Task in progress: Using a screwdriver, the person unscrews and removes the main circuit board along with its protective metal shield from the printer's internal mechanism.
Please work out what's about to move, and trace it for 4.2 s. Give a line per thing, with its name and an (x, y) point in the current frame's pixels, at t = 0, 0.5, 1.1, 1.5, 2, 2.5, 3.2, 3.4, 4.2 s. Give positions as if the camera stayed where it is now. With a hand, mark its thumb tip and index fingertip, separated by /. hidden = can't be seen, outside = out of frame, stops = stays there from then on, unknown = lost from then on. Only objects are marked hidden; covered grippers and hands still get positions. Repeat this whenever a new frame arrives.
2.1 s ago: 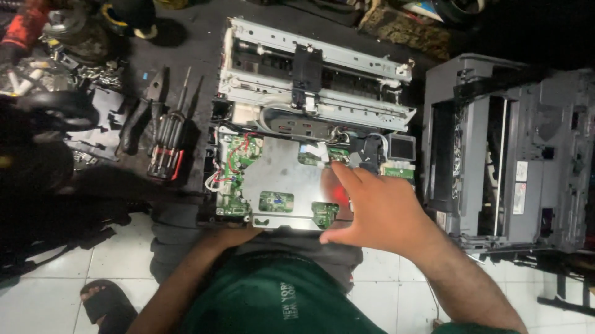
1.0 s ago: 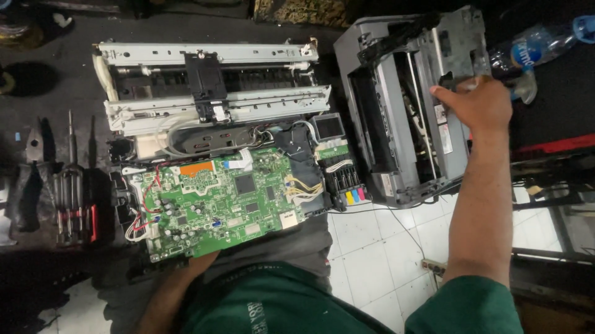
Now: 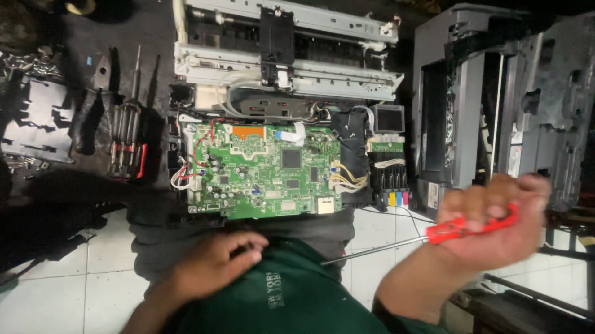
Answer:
red-handled screwdriver: (441, 233) (339, 241) (304, 265) (392, 195) (372, 202) (372, 200) (463, 219) (511, 173) (315, 43)
left hand: (257, 257)/(266, 246) (307, 267)/(314, 263) (270, 283)/(274, 272) (187, 180)/(173, 162) (195, 168)/(186, 159) (186, 171)/(198, 151) (221, 134)/(229, 127) (207, 119)/(215, 101) (230, 108)/(218, 114)
right hand: (529, 200)/(520, 195) (416, 215)/(390, 165) (314, 286)/(303, 247) (372, 194)/(366, 184) (352, 203)/(354, 184) (353, 205)/(373, 161) (494, 204)/(479, 152) (583, 196)/(539, 136) outside

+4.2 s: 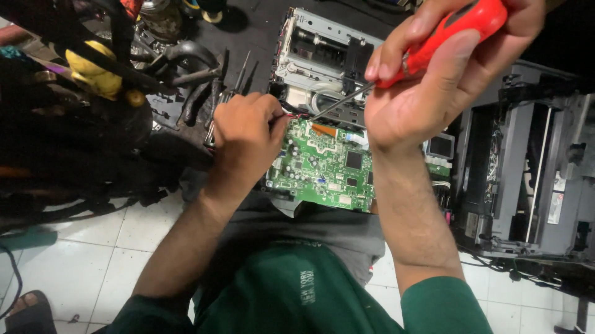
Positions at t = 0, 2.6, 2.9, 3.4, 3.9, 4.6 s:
red-handled screwdriver: (395, 74) (351, 60) (350, 59) (359, 68) (451, 114) (538, 161)
left hand: (292, 119)/(282, 122) (329, 98)/(333, 91) (340, 102)/(325, 85) (323, 120)/(305, 99) (287, 133)/(284, 134) (292, 122)/(282, 132)
right hand: (472, 32)/outside (392, 10)/outside outside (420, 12)/outside outside/(565, 48) outside

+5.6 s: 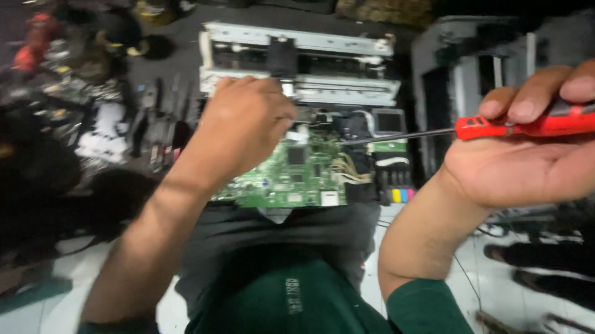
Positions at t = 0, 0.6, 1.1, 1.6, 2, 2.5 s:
red-handled screwdriver: (476, 128) (238, 109) (207, 105) (203, 108) (211, 98) (211, 92)
left hand: (278, 117)/(280, 121) (217, 132)/(224, 142) (222, 135)/(223, 141) (225, 135)/(226, 141) (230, 138)/(228, 135) (215, 111)/(226, 129)
right hand: outside/(568, 93) (321, 45)/(290, 18) (254, 42)/(241, 33) (258, 44)/(234, 31) (245, 29)/outside (217, 20)/(210, 65)

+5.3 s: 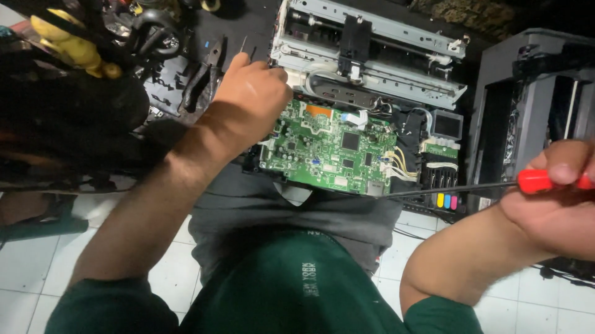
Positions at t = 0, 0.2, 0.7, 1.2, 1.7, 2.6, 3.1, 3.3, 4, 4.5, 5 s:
red-handled screwdriver: (530, 182) (526, 186) (408, 150) (327, 120) (314, 129) (296, 111) (291, 128) (294, 133) (312, 167) (318, 163) (316, 125)
left hand: (266, 107)/(273, 122) (277, 108)/(269, 116) (243, 112)/(248, 116) (294, 162)/(299, 156) (289, 164)/(292, 161) (293, 153)/(275, 156) (286, 164)/(287, 159) (286, 175)/(276, 169) (302, 189)/(286, 180) (274, 183)/(271, 190) (305, 173)/(280, 177)
right hand: outside outside (560, 156)/(500, 127) (370, 75)/(362, 35) (337, 95)/(324, 63) (333, 76)/(315, 80) (312, 58)/(250, 47) (290, 130)/(286, 68) (350, 170)/(292, 142) (339, 142)/(275, 135) (328, 94)/(273, 103)

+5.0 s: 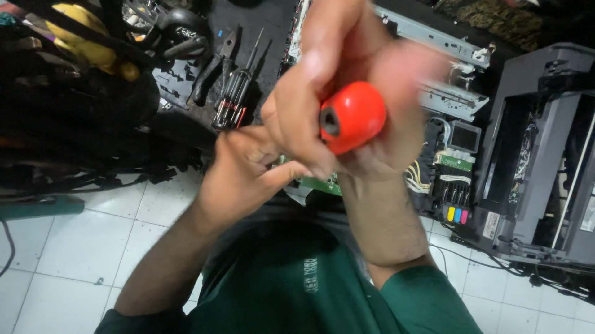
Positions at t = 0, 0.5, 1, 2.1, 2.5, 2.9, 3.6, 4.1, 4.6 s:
red-handled screwdriver: (341, 122) (309, 117) (422, 128) (397, 209) (396, 209) (400, 211) stops
green main circuit board: (324, 184) (324, 184) (324, 184) (329, 137) (332, 137) (333, 138) (332, 139) (331, 139) (339, 142)
left hand: (317, 170)/(290, 172) (307, 165)/(300, 152) (289, 179)/(284, 152) (239, 162)/(248, 168) (238, 159)/(243, 165) (248, 155)/(245, 164) (255, 158)/(245, 162) (268, 165)/(252, 161) (226, 121)/(220, 127)
right hand: (389, 96)/(320, 103) (348, 125)/(310, 29) (481, 95)/(443, 45) (371, 194)/(386, 173) (373, 192)/(382, 175) (376, 193)/(385, 175) (376, 195)/(385, 178) stops

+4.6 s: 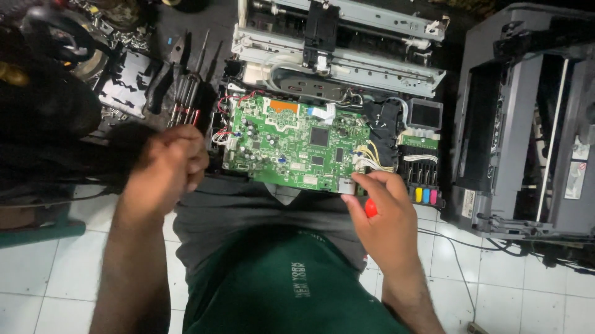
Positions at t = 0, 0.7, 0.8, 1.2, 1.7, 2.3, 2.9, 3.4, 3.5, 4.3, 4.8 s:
red-handled screwdriver: (371, 209) (383, 237) (385, 236) (380, 245) (380, 257) (388, 257) (400, 255) (483, 272) (493, 279) (554, 310) outside
green main circuit board: (297, 145) (286, 154) (288, 154) (280, 164) (298, 176) (298, 174) (342, 145) (547, 151) (562, 169) outside outside
left hand: (185, 136)/(178, 143) (212, 143)/(216, 158) (227, 152)/(224, 175) (232, 166)/(224, 187) (267, 218)/(257, 217) (263, 191)/(230, 222) (276, 175)/(258, 210) (474, 103)/(400, 115) (469, 99)/(404, 112) (351, 106)/(336, 125) (279, 177)/(279, 179)
right hand: (346, 195)/(354, 176) (375, 193)/(376, 190) (380, 190)/(383, 182) (369, 204)/(383, 157) (364, 219)/(374, 163) (370, 218)/(384, 163) (403, 224)/(391, 186) (547, 237)/(546, 223) (558, 253)/(554, 251) outside outside

